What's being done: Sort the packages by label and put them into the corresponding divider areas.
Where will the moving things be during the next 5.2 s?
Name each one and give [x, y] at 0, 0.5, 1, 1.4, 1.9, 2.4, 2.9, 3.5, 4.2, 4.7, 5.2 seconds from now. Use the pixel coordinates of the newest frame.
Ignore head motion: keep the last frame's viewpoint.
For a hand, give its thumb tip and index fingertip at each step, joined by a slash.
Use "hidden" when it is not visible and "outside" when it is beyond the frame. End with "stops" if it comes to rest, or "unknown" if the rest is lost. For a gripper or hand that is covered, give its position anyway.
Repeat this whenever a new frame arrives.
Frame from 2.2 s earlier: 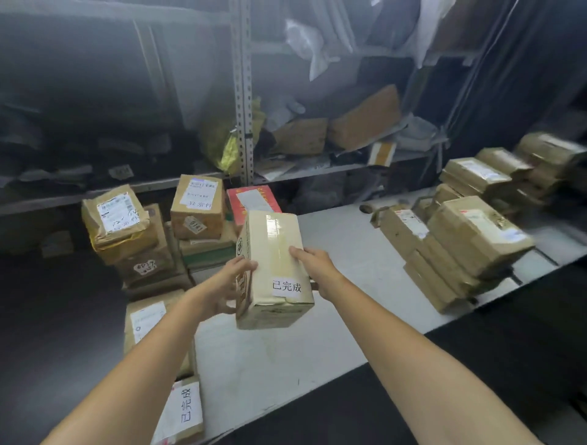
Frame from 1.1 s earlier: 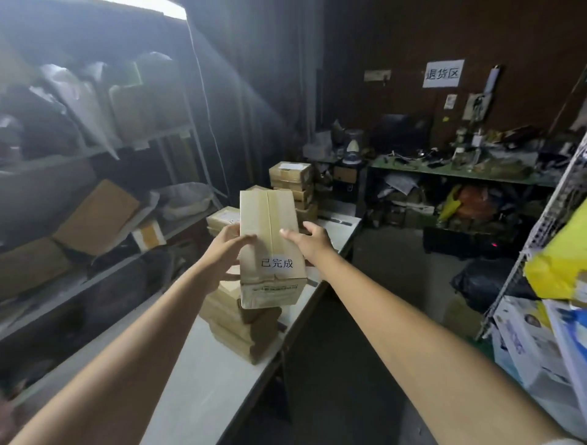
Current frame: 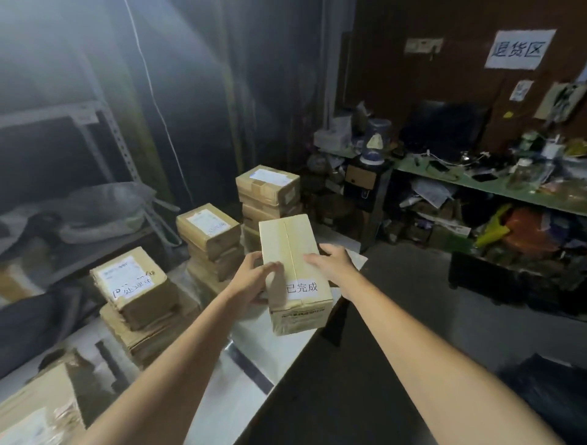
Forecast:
cream printed carton: [294, 273] [242, 210] [209, 190] [201, 195] [198, 198] [194, 195] stops
left hand: [280, 264]/[267, 258] [235, 196]/[223, 198] [193, 175]/[181, 177] [188, 179]/[175, 181] [185, 180]/[173, 183] [163, 186]/[145, 186] [6, 373]/outside unknown
right hand: [299, 256]/[308, 252] [248, 186]/[251, 183] [215, 169]/[216, 168] [207, 172]/[205, 171] [204, 173]/[203, 172] [194, 163]/[192, 160] [95, 262]/[73, 257] unknown

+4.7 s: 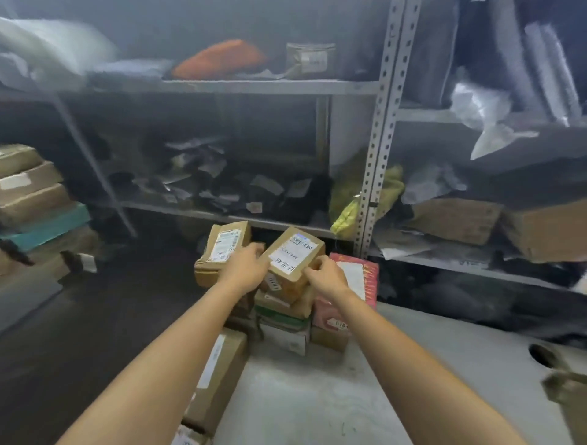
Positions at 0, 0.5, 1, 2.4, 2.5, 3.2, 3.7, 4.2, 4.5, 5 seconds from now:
small brown box with barcode label marked 异常件: [292, 262] [294, 264] [345, 236] hidden hidden hidden hidden outside outside outside
left hand: [269, 256]/[262, 246] [282, 247]/[277, 241] [327, 221]/[323, 214] unknown
right hand: [303, 268]/[310, 262] [301, 258]/[311, 257] [352, 231]/[371, 226] unknown

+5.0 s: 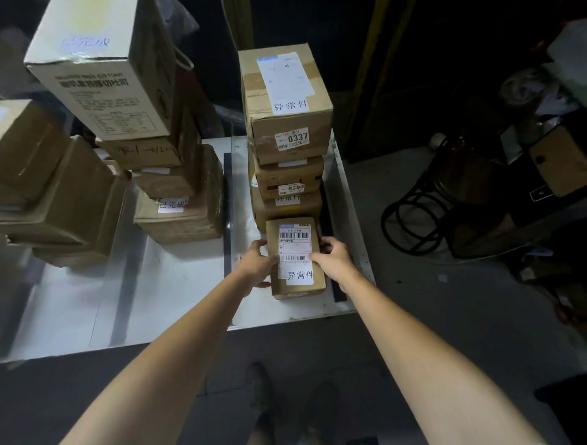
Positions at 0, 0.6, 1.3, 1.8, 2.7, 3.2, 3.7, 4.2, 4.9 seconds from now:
left hand: [279, 257]/[270, 244] [243, 237]/[235, 229] outside outside outside outside outside outside outside
right hand: [311, 257]/[321, 238] [298, 240]/[303, 227] outside outside outside outside outside outside outside

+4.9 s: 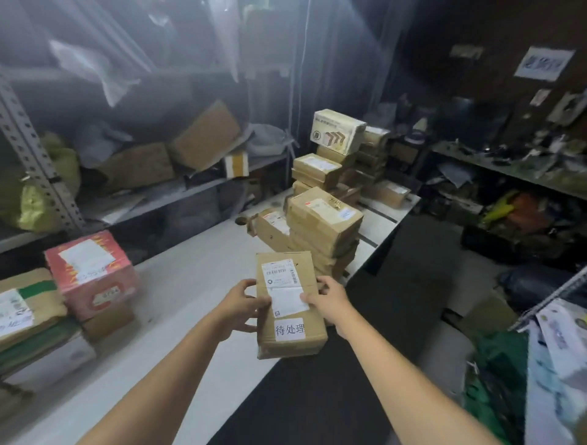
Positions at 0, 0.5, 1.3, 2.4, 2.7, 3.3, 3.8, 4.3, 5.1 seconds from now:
brown box marked 待处理: [289, 304] [420, 286] [409, 175] [324, 195] [322, 195] stops
left hand: [270, 298]/[262, 283] [415, 277]/[402, 262] [407, 165]/[399, 159] [332, 179]/[321, 182] [326, 179]/[312, 184] [289, 213]/[272, 217] [164, 361]/[129, 376] outside outside
right hand: [303, 297]/[314, 278] [444, 280]/[455, 269] [427, 166]/[429, 161] [341, 174]/[333, 169] [341, 175]/[332, 170] [310, 175]/[298, 168] [225, 289]/[214, 279] [108, 433]/[91, 411] outside

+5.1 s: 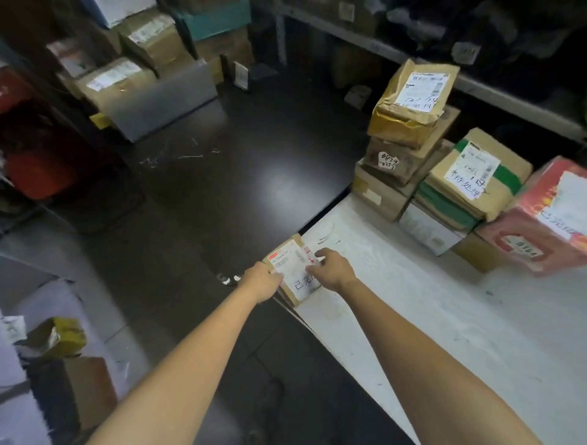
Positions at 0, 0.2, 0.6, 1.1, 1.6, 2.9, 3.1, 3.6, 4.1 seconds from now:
small box with red-and-white label marked 已完成: [293, 269] [296, 269] [310, 285] outside outside hidden hidden hidden outside
left hand: [279, 275]/[274, 273] [284, 271]/[274, 261] [294, 283]/[298, 260] outside/[477, 419] outside unknown
right hand: [307, 269]/[317, 254] [309, 275]/[320, 264] [317, 297]/[332, 288] outside unknown

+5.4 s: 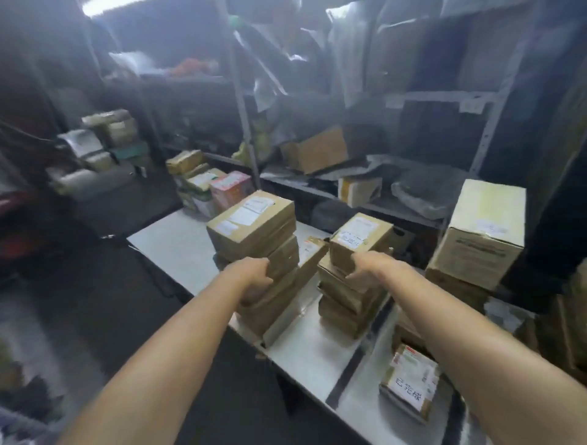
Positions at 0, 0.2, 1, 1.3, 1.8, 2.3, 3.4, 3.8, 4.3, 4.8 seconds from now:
red box with white label: [231, 188] [231, 188] [231, 188] [231, 188] [231, 188] [232, 189] [232, 203] [213, 235] [152, 292] [156, 352]
left hand: [273, 280]/[267, 270] [190, 254]/[187, 244] [68, 239]/[70, 235] [113, 199]/[116, 197] [181, 177]/[186, 178] [218, 173]/[219, 177] [217, 189]/[226, 186] [199, 215]/[212, 212] [135, 265]/[156, 263] [145, 312]/[170, 312]
right hand: [349, 278]/[356, 272] [246, 240]/[254, 229] [118, 216]/[130, 211] [161, 195]/[172, 194] [207, 181]/[217, 185] [229, 180]/[237, 185] [222, 198]/[231, 197] [196, 229]/[208, 230] [128, 290]/[137, 294] [124, 348]/[129, 383]

